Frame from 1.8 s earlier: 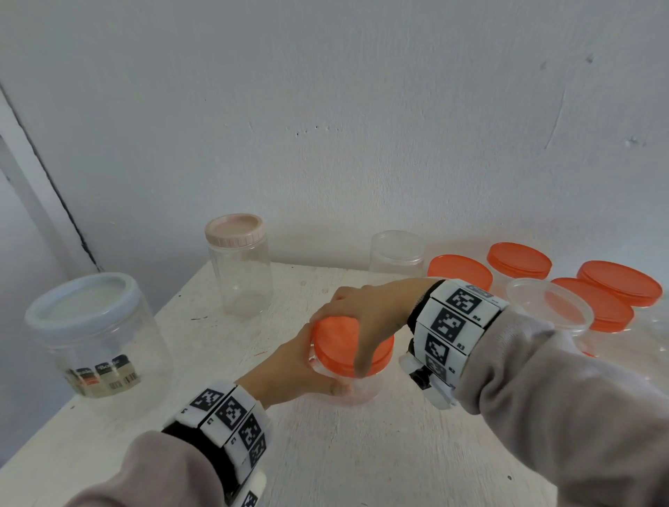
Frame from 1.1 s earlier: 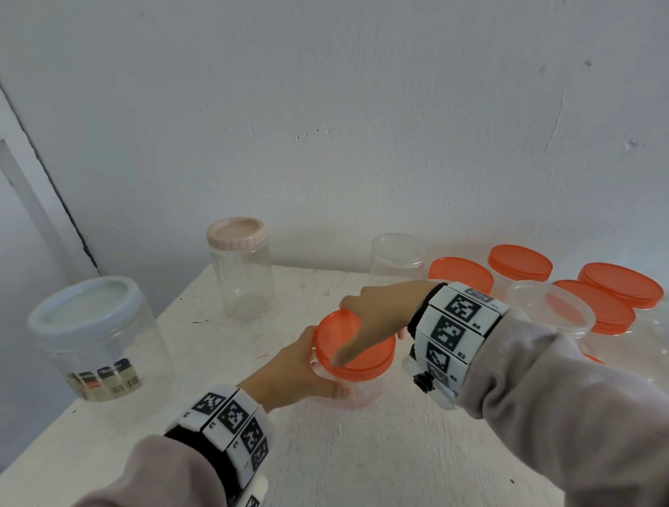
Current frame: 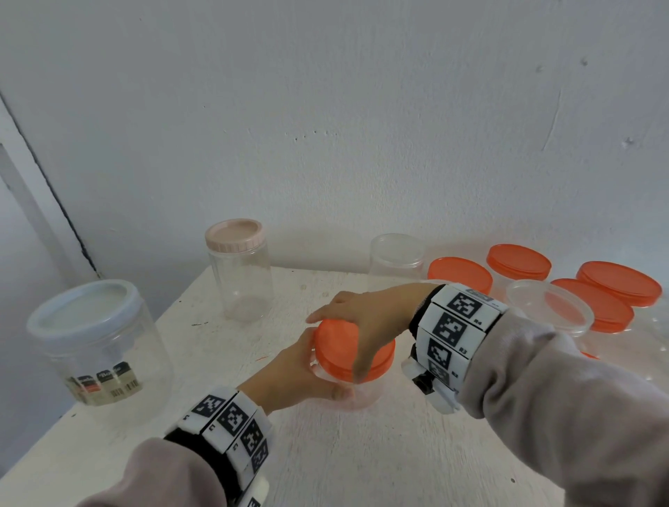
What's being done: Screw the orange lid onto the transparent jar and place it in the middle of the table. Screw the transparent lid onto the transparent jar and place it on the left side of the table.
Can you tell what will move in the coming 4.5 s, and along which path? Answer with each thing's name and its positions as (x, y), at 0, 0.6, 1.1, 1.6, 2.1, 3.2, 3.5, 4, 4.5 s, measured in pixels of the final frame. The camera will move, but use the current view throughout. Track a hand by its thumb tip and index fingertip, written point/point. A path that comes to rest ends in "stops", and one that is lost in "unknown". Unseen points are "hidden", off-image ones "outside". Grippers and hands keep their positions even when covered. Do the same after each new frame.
clear jar with orange lid: (353, 363) (353, 364) (353, 364) (344, 363) (341, 357) (363, 366) stops
clear jar with pale blue lid: (99, 351) (99, 351) (99, 351) (99, 351) (99, 351) (101, 348) (111, 325) (205, 238) (242, 229)
clear jar with pink lid: (240, 270) (240, 270) (240, 270) (240, 270) (240, 270) (235, 268) (241, 265) (281, 245) (296, 238)
left hand: (354, 397)/(334, 322) (353, 395)/(332, 324) (355, 394)/(331, 326) (355, 392)/(333, 326) (356, 398)/(334, 326) (136, 300)/(119, 262) (150, 281)/(135, 261) (214, 238)/(215, 204) (232, 224)/(264, 193)
right hand: (349, 384)/(310, 323) (333, 380)/(313, 321) (332, 376)/(312, 316) (319, 366)/(322, 311) (317, 361)/(324, 311) (202, 242)/(233, 210) (202, 249)/(238, 216) (248, 229)/(275, 202) (270, 227)/(288, 208)

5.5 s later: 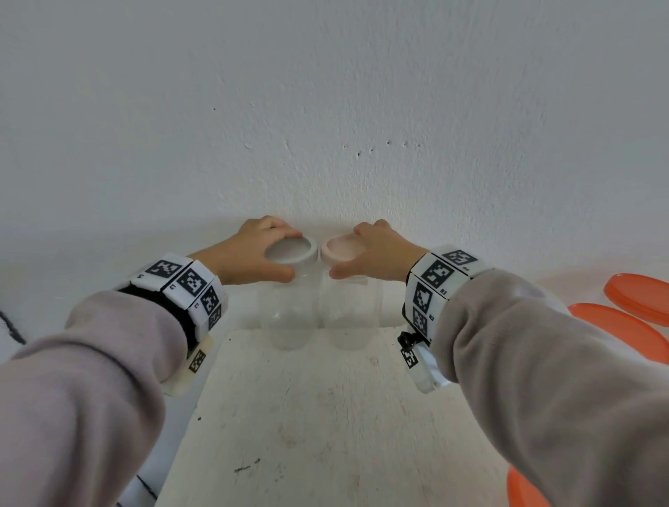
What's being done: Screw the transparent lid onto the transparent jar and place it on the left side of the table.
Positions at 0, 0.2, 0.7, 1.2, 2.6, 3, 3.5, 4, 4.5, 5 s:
clear jar with orange lid: (521, 493) (521, 493) (521, 493) (521, 493) (521, 493) (521, 493) (521, 493) outside (569, 302) (587, 300)
small clear jar with transparent lid: (530, 324) (530, 324) (530, 324) (530, 328) (436, 299) (428, 300) (434, 305) stops
clear jar with transparent lid: outside outside outside outside (494, 304) (486, 305) stops
left hand: (295, 273)/(304, 235) (298, 274)/(304, 231) (440, 276)/(450, 241) (542, 335)/(492, 273) (450, 290)/(406, 261) (438, 295)/(398, 267) (496, 311)/(470, 279) outside outside/(657, 241) unknown
right hand: (331, 273)/(355, 233) (336, 267)/(359, 221) (535, 295)/(521, 244) outside/(602, 365) (473, 301)/(479, 267) (462, 298)/(469, 269) (533, 279)/(515, 232) outside outside unknown

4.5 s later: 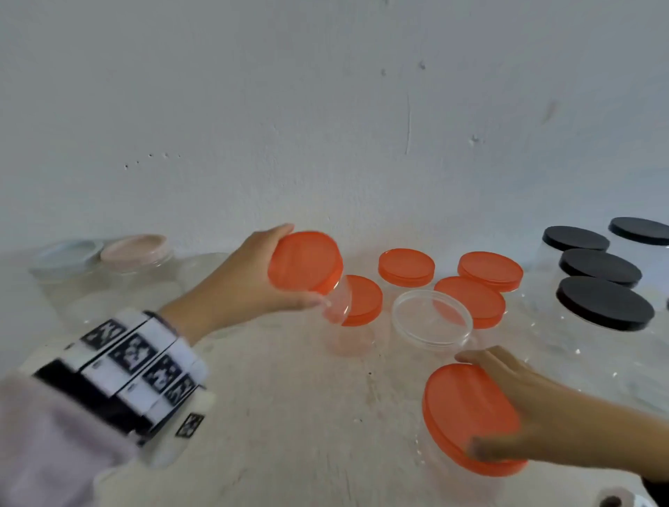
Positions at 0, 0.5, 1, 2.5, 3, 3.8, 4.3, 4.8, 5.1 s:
clear jar with orange lid: (311, 275) (332, 272) (348, 269) (348, 269) (348, 269) (340, 259) (332, 241) stops
wide clear jar with transparent lid: (430, 337) (430, 337) hidden hidden (237, 230) stops
small clear jar with orange lid: (354, 316) (354, 316) (354, 316) (354, 316) (354, 316) (344, 307) (335, 285) stops
clear jar with orange lid: (470, 431) hidden hidden hidden hidden (405, 357) (405, 357) (395, 279) (402, 230)

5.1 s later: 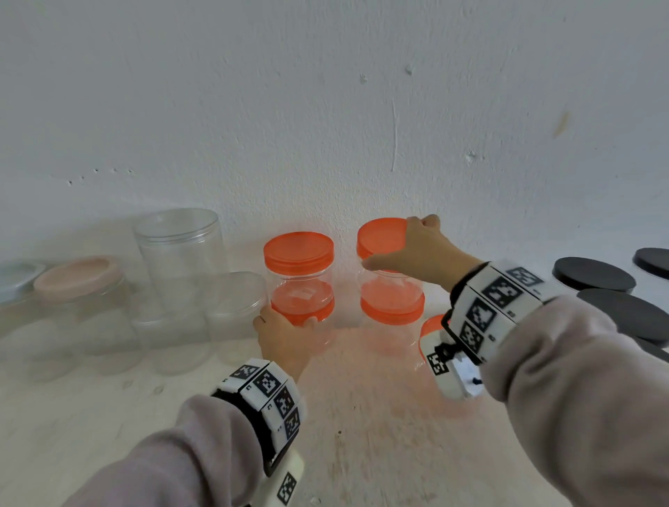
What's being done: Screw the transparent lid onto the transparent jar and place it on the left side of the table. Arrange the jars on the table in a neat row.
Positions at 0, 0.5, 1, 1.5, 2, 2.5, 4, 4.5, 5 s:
small clear jar with orange lid: (392, 317) (392, 317) (392, 314) (375, 316) (367, 313) (362, 310) stops
clear jar with orange lid: (490, 315) (490, 315) (490, 315) (490, 315) (490, 315) (490, 315) (423, 300) (421, 300) (425, 297)
clear jar with orange lid: (431, 345) (431, 345) (448, 352) (449, 356) (458, 305) (492, 268) (429, 258) (427, 257) (433, 248)
clear jar with orange lid: (389, 256) (392, 266) (394, 269) (376, 270) (367, 267) (365, 263) stops
left hand: (311, 318)/(271, 308) (364, 340)/(331, 323) (420, 326)/(372, 287) (403, 322)/(339, 291) (388, 314)/(341, 316) (379, 314)/(363, 328) (389, 330)/(342, 292) (377, 314)/(366, 286) (528, 344)/(526, 306)
right hand: (361, 266)/(405, 227) (378, 269)/(418, 236) (412, 359)/(460, 310) (417, 367)/(476, 314) (423, 319)/(493, 261) (458, 268)/(538, 233) (400, 301)/(455, 283) (408, 292)/(466, 263) (632, 289)/(666, 227)

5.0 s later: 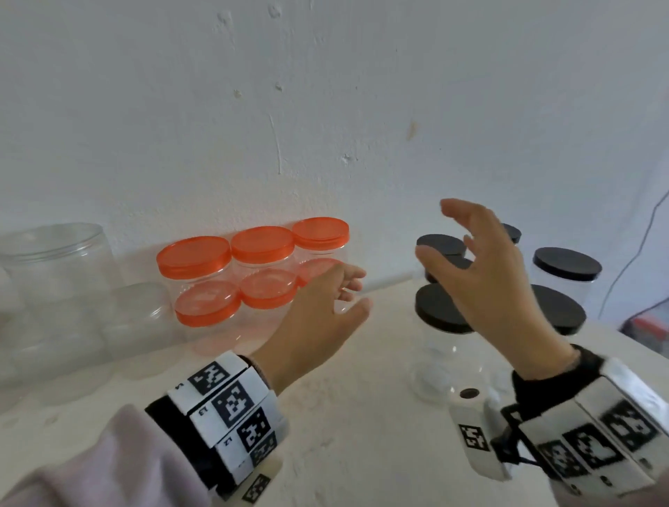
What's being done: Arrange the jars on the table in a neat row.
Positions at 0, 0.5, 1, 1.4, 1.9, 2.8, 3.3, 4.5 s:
clear jar with orange lid: (319, 275) (319, 275) hidden hidden hidden (332, 290) (327, 288) hidden
clear jar with orange lid: (321, 244) (321, 244) (321, 244) (321, 244) (321, 244) (321, 250) (316, 249) (337, 238)
clear jar with black lid: (444, 340) (461, 334) (401, 279) (404, 245) (399, 243) (422, 230) stops
clear jar with black lid: (439, 272) (439, 272) (439, 272) (439, 272) (439, 272) (439, 272) (439, 272) (382, 285)
clear jar with black lid: (554, 316) (567, 323) (571, 301) (553, 286) (542, 288) (533, 298) (529, 303) (496, 317)
left hand: (372, 299)/(372, 271) (483, 334)/(460, 285) (407, 280)/(379, 255) (405, 251)/(375, 229) (382, 247)/(366, 233) (359, 297)/(323, 307) (343, 287)/(299, 283) (396, 270)/(355, 241)
right hand: (422, 247)/(439, 203) (535, 335)/(516, 292) (554, 325)/(510, 278) (546, 312)/(502, 266) (538, 314)/(498, 267) (552, 316)/(501, 274) (551, 316)/(500, 274) (513, 318)/(474, 277)

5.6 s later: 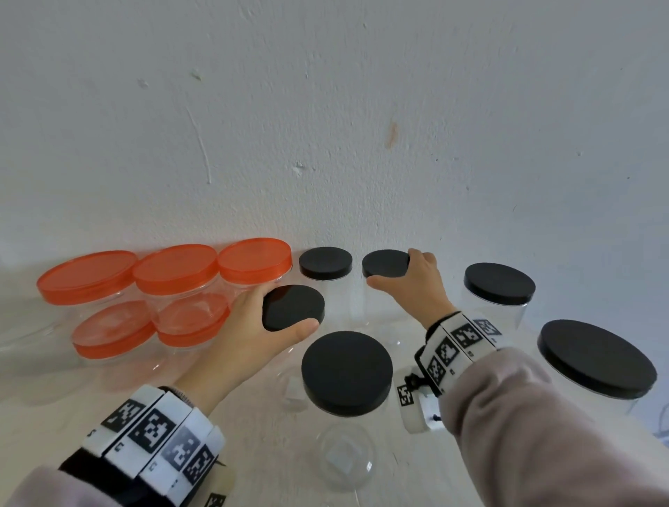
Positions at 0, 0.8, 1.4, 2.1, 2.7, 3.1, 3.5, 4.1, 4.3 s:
clear jar with black lid: (295, 340) (293, 338) (292, 341) (293, 340) (293, 340) (293, 340) (292, 344) (317, 333) (332, 330)
clear jar with black lid: (385, 293) (374, 285) stops
clear jar with black lid: (495, 302) (495, 302) (495, 302) (431, 262) (414, 271) (424, 271) stops
clear jar with black lid: (346, 406) (346, 406) (346, 406) (346, 406) (346, 406) (346, 406) (346, 406) (389, 351) (398, 321)
left hand: (316, 320)/(288, 278) (311, 312)/(283, 276) (311, 313)/(285, 276) (311, 316)/(284, 274) (310, 317)/(281, 274) (310, 317)/(281, 275) (312, 319)/(289, 287) (342, 316)/(314, 287) (359, 310)/(328, 282)
right hand: (367, 279)/(402, 257) (369, 255)/(392, 225) (459, 284)/(517, 260) (417, 254)/(467, 240) (409, 271)/(441, 244) (418, 255)/(463, 220) (329, 324)/(342, 267) (370, 338)/(394, 276) (381, 309)/(410, 258)

